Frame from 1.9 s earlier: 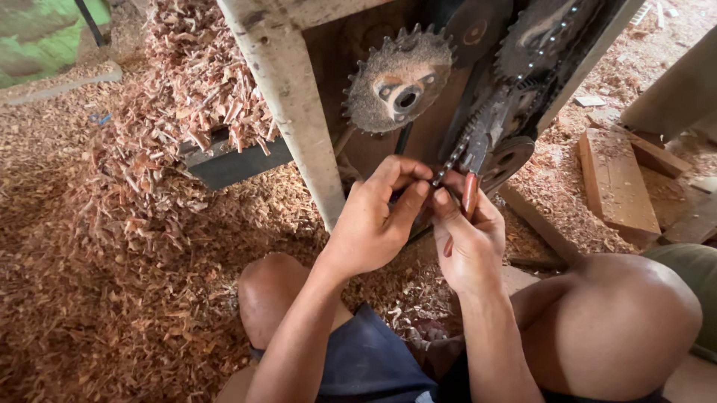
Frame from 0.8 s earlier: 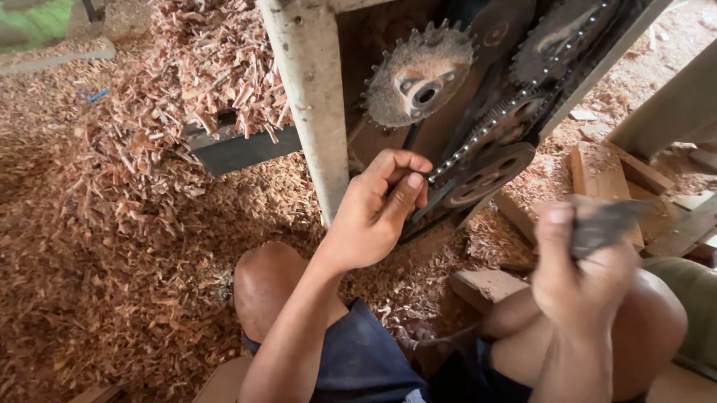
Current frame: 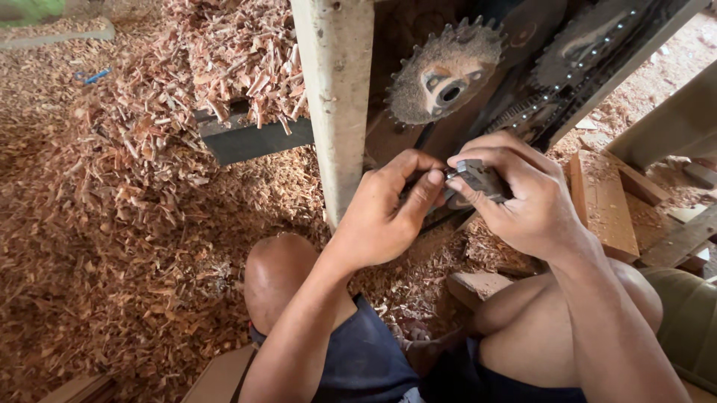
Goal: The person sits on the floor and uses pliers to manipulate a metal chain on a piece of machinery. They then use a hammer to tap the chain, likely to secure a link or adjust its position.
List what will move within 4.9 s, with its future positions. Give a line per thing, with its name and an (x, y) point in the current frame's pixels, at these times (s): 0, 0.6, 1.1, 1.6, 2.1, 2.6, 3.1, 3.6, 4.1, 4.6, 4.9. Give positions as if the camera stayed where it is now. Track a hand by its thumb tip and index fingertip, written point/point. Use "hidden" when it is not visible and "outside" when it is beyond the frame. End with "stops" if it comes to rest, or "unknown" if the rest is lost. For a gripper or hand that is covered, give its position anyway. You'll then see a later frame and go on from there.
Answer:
metal roller chain: (527, 115) (528, 120) (528, 119) (546, 116) (560, 113) (566, 117) (543, 111) (542, 109) (510, 121) (509, 124) (514, 121)
pliers with orange handles: (484, 182) (489, 192) (482, 183) (479, 192) (474, 199) (494, 222) (497, 196) (532, 191) (466, 279) (437, 321) (433, 321)
left hand: (441, 175)/(442, 176) (441, 178)/(446, 185) (441, 177)/(447, 183) (442, 186)/(445, 184) (453, 181)/(450, 181) (463, 193)/(458, 196) (463, 192)/(462, 187) (451, 173)/(448, 178) (428, 171)/(432, 182) (427, 172)/(431, 184) (435, 171)/(436, 179)
right hand: (455, 182)/(460, 162) (455, 181)/(462, 170) (452, 182)/(459, 170) (474, 199)/(464, 175) (478, 197)/(466, 179) (475, 209)/(483, 188) (487, 196)/(484, 183) (495, 190)/(508, 179) (444, 272)/(443, 288) (418, 320)/(409, 330) (425, 318)/(416, 334)

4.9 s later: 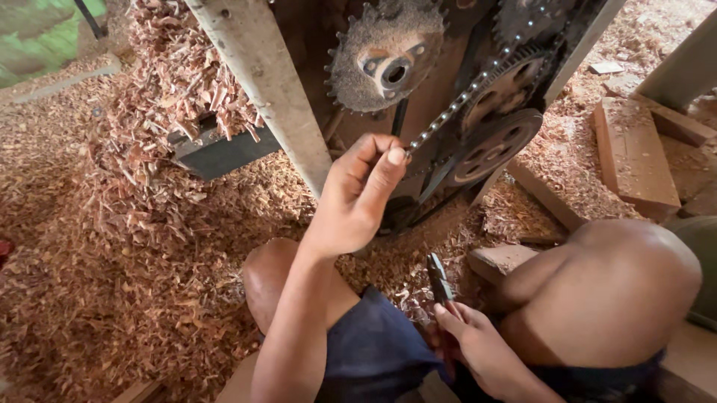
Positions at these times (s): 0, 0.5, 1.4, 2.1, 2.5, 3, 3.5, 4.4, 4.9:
metal roller chain: (470, 90) (474, 95) (436, 117) (445, 117) (453, 125) (473, 116) (494, 82) (528, 57) (535, 31)
pliers with orange handles: (447, 302) (471, 225) (459, 137) outside (424, 394) (424, 394) hidden hidden hidden
left hand: (398, 155)/(404, 162) (407, 155)/(406, 153) (400, 162)/(407, 168) (394, 170)/(399, 172) (405, 175)/(410, 177) (414, 172)/(413, 170) (416, 157)/(419, 161) (425, 160)/(425, 167) (423, 158)/(427, 161)
right hand: (436, 300)/(430, 318) (461, 258)/(453, 249) (431, 174)/(430, 155) outside/(441, 402) (460, 193)/(450, 181) (435, 162)/(428, 171) (436, 151)/(432, 167) (447, 164)/(460, 134) (438, 157)/(436, 136)

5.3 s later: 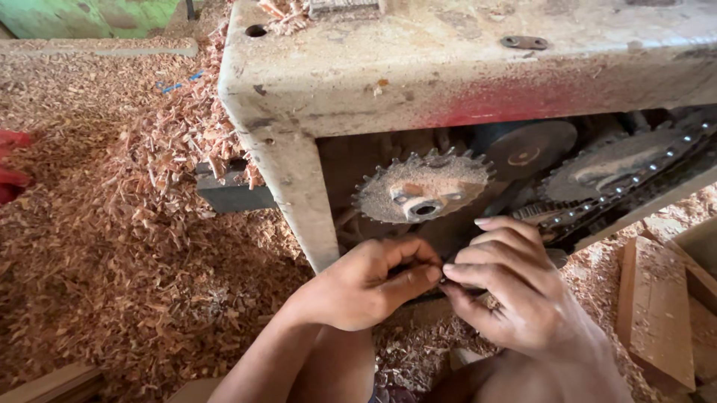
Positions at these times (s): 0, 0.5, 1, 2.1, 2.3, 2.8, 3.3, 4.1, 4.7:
left hand: (436, 279)/(438, 278) (432, 273)/(436, 270) (435, 277)/(441, 272) (425, 256)/(431, 266) (423, 252)/(428, 262) (430, 243)/(434, 261) (438, 268)/(438, 268) (433, 246)/(432, 263) (436, 249)/(439, 254)
right hand: (445, 288)/(453, 273) (446, 276)/(454, 265) (446, 278)/(453, 268) (442, 264)/(444, 258) (441, 257)/(446, 251) (453, 248)/(447, 253) (461, 254)/(451, 238) (463, 262)/(453, 239) (451, 255)/(452, 238)

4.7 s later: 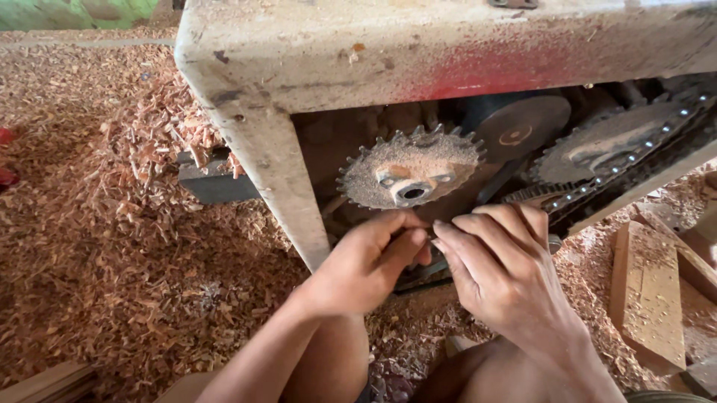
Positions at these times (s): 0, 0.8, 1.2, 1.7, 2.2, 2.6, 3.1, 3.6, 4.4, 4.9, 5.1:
metal roller chain: (597, 181) (596, 178) (599, 179) (598, 183) (596, 183) (596, 183) (612, 201) (515, 262) (567, 213) (544, 228) (539, 230)
small chain link plate: (513, 2) (513, 2) (513, 2) (513, 2) (513, 2) (513, 2) (513, 2) (513, 2) (472, 247) (439, 299) (440, 296)
left hand: (426, 238)/(429, 243) (425, 268)/(428, 237) (423, 270)/(432, 245) (429, 266)/(428, 245) (423, 269)/(427, 251) (421, 273)/(425, 251) (424, 288)/(429, 269) (423, 287)/(429, 269) (411, 284)/(419, 266) (420, 300)/(426, 281) (421, 302)/(426, 282)
right hand: (442, 244)/(442, 226) (454, 244)/(448, 235) (464, 241)/(454, 235) (476, 247)/(459, 236) (477, 254)/(450, 238) (465, 262)/(450, 245) (462, 280)/(455, 262) (574, 115)/(617, 34) (483, 254)/(475, 238) (452, 314)/(465, 295) (450, 313)/(466, 298)

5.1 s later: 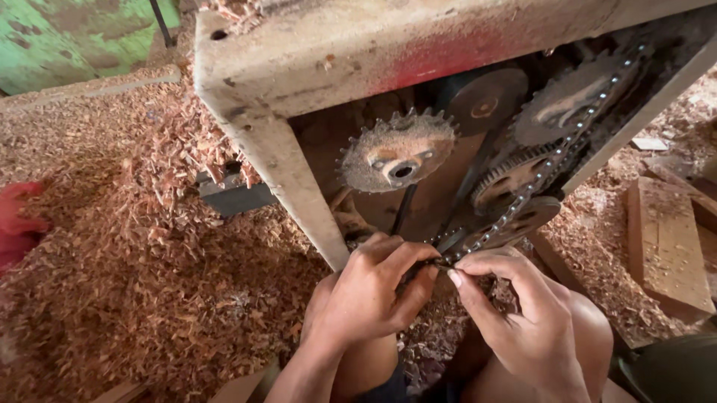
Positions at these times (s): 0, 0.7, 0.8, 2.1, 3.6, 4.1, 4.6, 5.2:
small chain link plate: (446, 266) (445, 260) (447, 262) (437, 267) (435, 264) (438, 253) hidden hidden
left hand: (429, 274)/(431, 256) (433, 270)/(430, 248) (434, 267)/(430, 249) (426, 265)/(433, 247) (416, 269)/(427, 242) (432, 262)/(430, 243) stops
right hand: (458, 280)/(470, 264) (459, 273)/(470, 258) (463, 272)/(472, 256) (438, 282)/(440, 302) (444, 272)/(452, 262) (445, 264)/(456, 254) (454, 261)/(461, 246) (458, 263)/(449, 254)

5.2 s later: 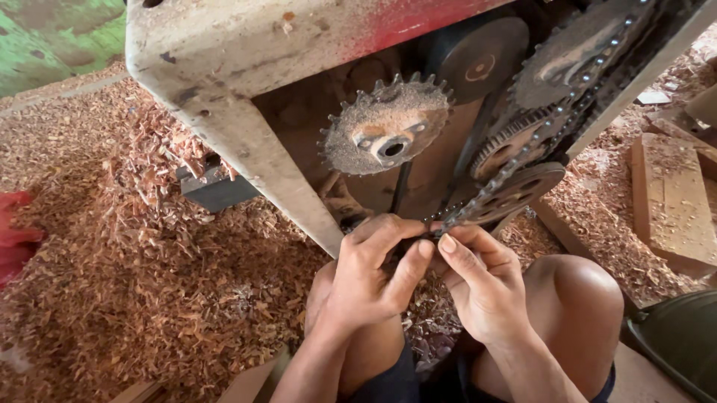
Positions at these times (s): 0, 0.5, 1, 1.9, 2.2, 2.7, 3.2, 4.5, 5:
metal roller chain: (515, 163) (508, 161) (499, 169) (515, 166) (525, 171) (517, 168) (509, 165) (506, 170) (511, 172)
left hand: (427, 246)/(426, 226) (431, 247)/(428, 233) (427, 251)/(426, 248) (433, 245)/(426, 229) (434, 247)/(430, 228) (431, 246)/(427, 230) stops
right hand: (456, 247)/(447, 238) (457, 235)/(445, 234) (447, 238)/(436, 232) (452, 236)/(442, 226) (454, 237)/(447, 233) (449, 237)/(456, 232) (444, 235)/(452, 218) (445, 238)/(444, 235) (503, 227)/(502, 226)

